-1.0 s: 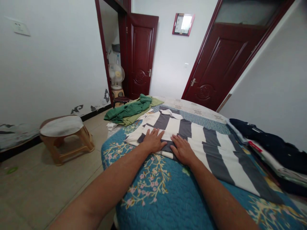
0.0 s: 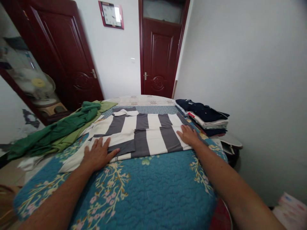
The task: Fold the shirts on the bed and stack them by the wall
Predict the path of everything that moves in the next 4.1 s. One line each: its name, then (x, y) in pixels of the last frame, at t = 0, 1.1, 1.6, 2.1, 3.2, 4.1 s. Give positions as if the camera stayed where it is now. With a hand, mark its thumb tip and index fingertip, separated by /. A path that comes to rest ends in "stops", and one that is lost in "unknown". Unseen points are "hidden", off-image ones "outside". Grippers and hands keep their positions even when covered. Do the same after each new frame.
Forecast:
left hand: (118, 149)/(110, 138) (115, 137)/(106, 133) (119, 130)/(117, 127) stops
right hand: (178, 131)/(182, 126) (184, 131)/(189, 127) (181, 117)/(182, 116) (178, 114)/(178, 113) (179, 117)/(180, 117) (178, 123)/(178, 122)

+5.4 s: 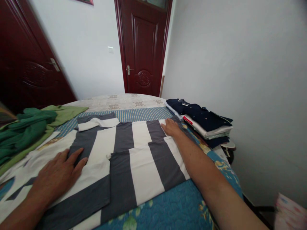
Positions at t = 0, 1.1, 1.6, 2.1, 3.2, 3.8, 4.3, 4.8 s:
grey and white striped shirt: (120, 160) (125, 163) (127, 164) (125, 164) (124, 169) (120, 166) (122, 169) (123, 164)
left hand: (84, 161)/(80, 150) (88, 132)/(79, 130) (88, 120)/(83, 121) (85, 110)/(83, 110) outside/(2, 194) (7, 223)/(10, 217) unknown
right hand: (162, 124)/(165, 121) (167, 123)/(166, 121) (171, 121)/(169, 121) (173, 118)/(173, 118) (191, 132)/(189, 126) (196, 140)/(192, 135) (200, 139)/(194, 134) (196, 141)/(192, 142)

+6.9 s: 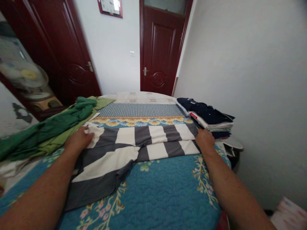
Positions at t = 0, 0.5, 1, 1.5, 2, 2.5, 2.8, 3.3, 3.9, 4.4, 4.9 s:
right hand: (199, 133)/(198, 133) (174, 134)/(173, 131) (171, 130)/(170, 125) (175, 128)/(172, 124) (169, 139)/(172, 139) (176, 137)/(176, 137) (158, 141)/(158, 141) (161, 147)/(160, 147) (177, 129)/(180, 126) (189, 128)/(190, 124) (201, 137)/(204, 138)

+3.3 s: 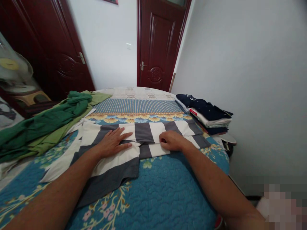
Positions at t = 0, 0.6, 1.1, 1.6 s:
left hand: (130, 145)/(131, 134) (139, 152)/(146, 144) (139, 149)/(143, 140) (136, 142)/(137, 138)
right hand: (163, 144)/(161, 144) (178, 126)/(181, 122) (189, 124)/(190, 121) (202, 133)/(204, 134)

